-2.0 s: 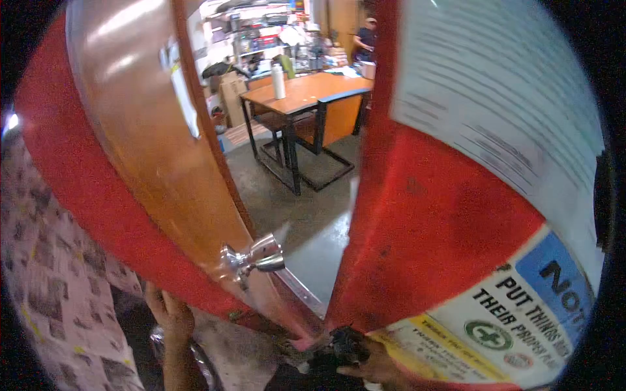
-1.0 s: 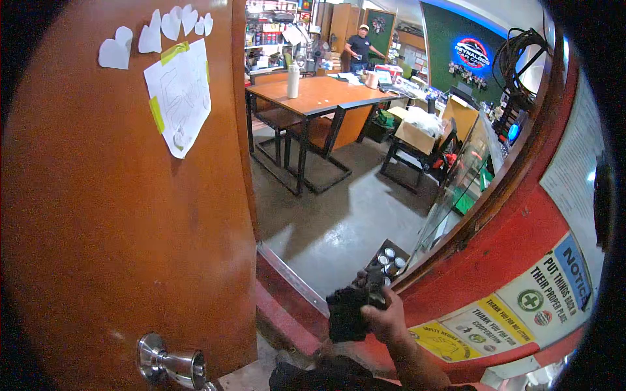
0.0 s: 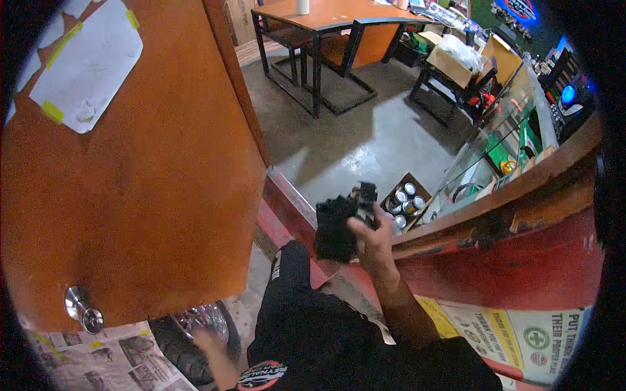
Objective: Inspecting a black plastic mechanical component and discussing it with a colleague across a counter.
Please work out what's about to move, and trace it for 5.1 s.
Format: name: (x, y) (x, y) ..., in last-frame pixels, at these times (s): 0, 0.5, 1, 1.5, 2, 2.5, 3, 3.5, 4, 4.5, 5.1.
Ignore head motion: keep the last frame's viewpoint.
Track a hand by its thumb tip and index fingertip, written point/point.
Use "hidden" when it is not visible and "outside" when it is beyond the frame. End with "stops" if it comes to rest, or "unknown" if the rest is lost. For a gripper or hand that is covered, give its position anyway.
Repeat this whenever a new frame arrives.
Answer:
black plastic mechanical component: (341, 224) (328, 227) (328, 81) (367, 45) outside (412, 0) outside outside outside outside outside
left hand: (208, 323)/(205, 326) (327, 207)/(332, 205) (333, 69)/(347, 66) (332, 20)/(333, 23) outside outside outside outside outside outside outside
right hand: (349, 222)/(355, 200) (321, 244)/(332, 218) (325, 73)/(343, 80) (372, 36)/(377, 42) outside/(400, 7) outside/(414, 5) outside outside outside outside outside

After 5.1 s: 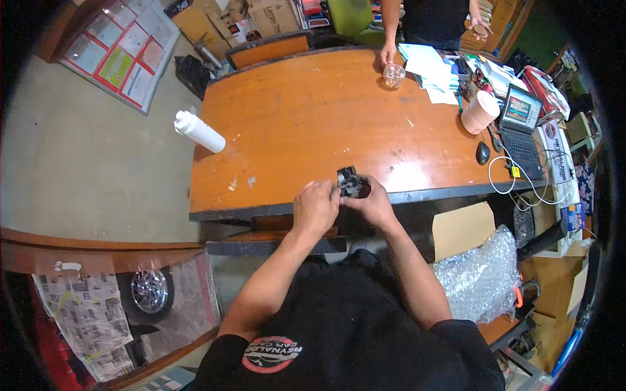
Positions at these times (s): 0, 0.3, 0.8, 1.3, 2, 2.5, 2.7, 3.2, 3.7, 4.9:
black plastic mechanical component: (351, 191) (352, 189) (357, 187) (351, 175) (368, 165) (388, 181) (393, 185) (390, 191) (391, 193) (403, 189)
left hand: (335, 190)/(328, 191) (344, 189)/(339, 189) (347, 192)/(345, 189) (338, 171)/(340, 177) (356, 158)/(358, 159) (374, 164)/(371, 160) (378, 169)/(374, 165) (378, 175)/(372, 173) (379, 177)/(374, 175) (393, 175)/(385, 173)
right hand: (340, 198)/(353, 178) (342, 198)/(350, 180) (348, 199)/(354, 178) (350, 192)/(369, 158) (368, 169)/(372, 151) (379, 173)/(376, 158) (383, 175)/(378, 164) (380, 183)/(375, 173) (381, 185)/(376, 174) (396, 184)/(394, 167)

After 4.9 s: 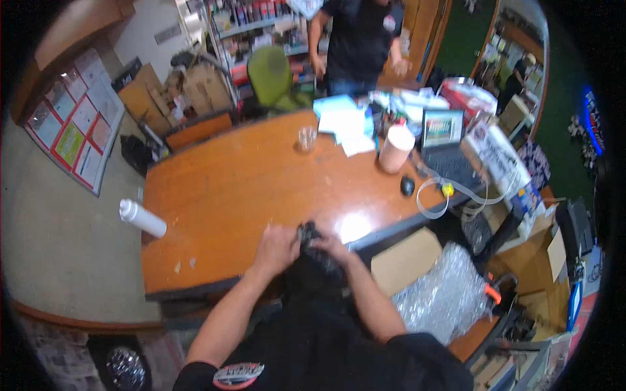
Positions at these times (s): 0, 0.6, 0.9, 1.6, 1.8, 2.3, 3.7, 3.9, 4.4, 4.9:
black plastic mechanical component: (315, 248) (336, 253) (331, 254) (315, 267) (310, 261) (297, 270) (262, 274) (259, 272) (261, 264) (287, 211)
thin metal pin: hidden (298, 225) (219, 196) hidden hidden hidden (254, 259) (253, 270) (249, 257) hidden
left hand: (298, 240)/(290, 240) (290, 228)/(290, 231) (218, 202)/(220, 204) (293, 257)/(291, 254) (289, 248)/(286, 246) (271, 256)/(270, 255) (242, 263)/(245, 264) (244, 269)/(246, 270) (234, 262)/(235, 257) (221, 355)/(219, 355)
right hand: (310, 245)/(307, 230) (337, 242)/(329, 231) (337, 242)/(325, 235) (320, 261)/(319, 250) (313, 253)/(312, 246) (295, 259)/(297, 259) (250, 267)/(249, 262) (247, 267)/(246, 263) (244, 260)/(247, 262) (278, 206)/(282, 201)

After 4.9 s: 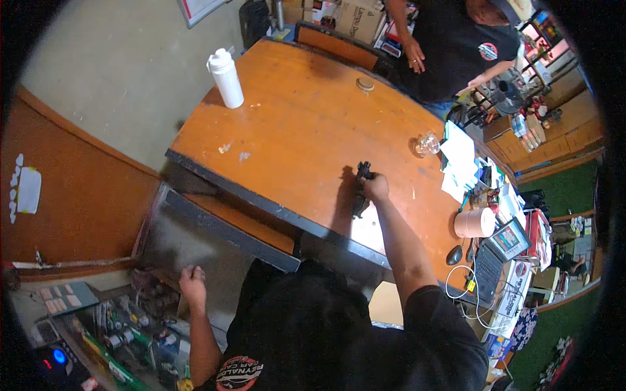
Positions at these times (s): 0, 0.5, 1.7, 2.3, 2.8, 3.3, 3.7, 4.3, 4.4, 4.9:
black plastic mechanical component: (362, 189) (360, 177) (362, 135) stops
thin metal pin: hidden hidden hidden hidden hidden hidden (366, 137) (373, 132) (385, 129) (378, 124)
left hand: (200, 268)/(197, 264) (239, 337)/(237, 340) (202, 266)/(200, 265) (227, 205)/(226, 203) (228, 205)/(224, 205) (238, 159)/(226, 150) (259, 164)/(242, 155) (264, 164)/(248, 154) unknown
right hand: (361, 180)/(366, 178) (357, 173)/(369, 167) (373, 208)/(388, 202) (276, 359)/(283, 355) (263, 377)/(265, 377) (316, 245)/(338, 235) (347, 174)/(347, 182) (376, 143)/(378, 147) (391, 142)/(386, 142) (382, 146)/(379, 147)

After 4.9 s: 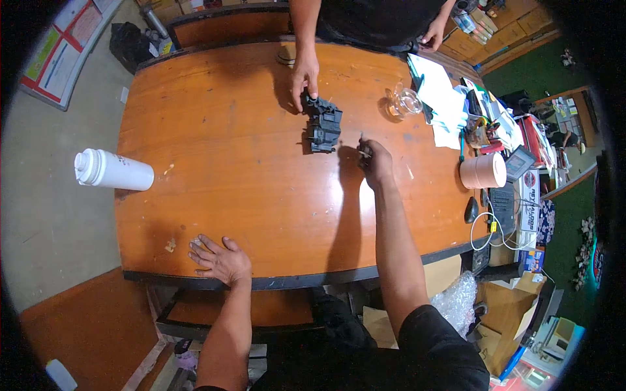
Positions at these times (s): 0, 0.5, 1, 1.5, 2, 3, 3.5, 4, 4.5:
thin metal pin: (362, 139) (329, 160) (329, 160) (341, 154) (370, 149) (358, 145) stops
right hand: (363, 140)/(358, 143) (346, 145)/(358, 141) (307, 128)/(347, 113) (348, 159)/(354, 159) (376, 152)/(375, 153) (300, 168)/(320, 157) (352, 153)/(353, 149) (336, 276)/(342, 264) (344, 370)/(350, 366)

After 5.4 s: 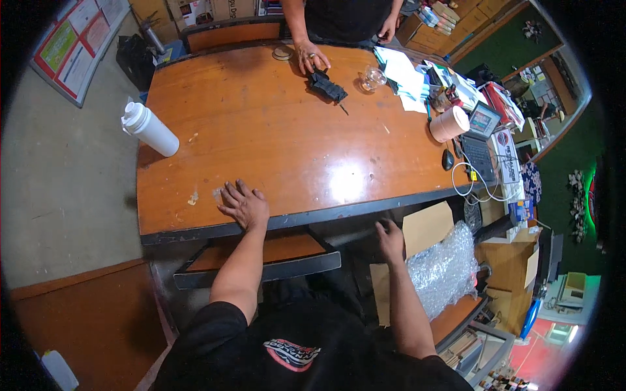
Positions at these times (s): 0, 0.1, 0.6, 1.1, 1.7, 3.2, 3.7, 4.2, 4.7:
right hand: (377, 224)/(381, 220) (365, 201)/(370, 195) (340, 100)/(352, 94) (343, 132)/(346, 128) (325, 98)/(339, 82) (332, 174)/(334, 169) (333, 175)/(335, 170) (394, 182)/(409, 184) (394, 181)/(409, 184)

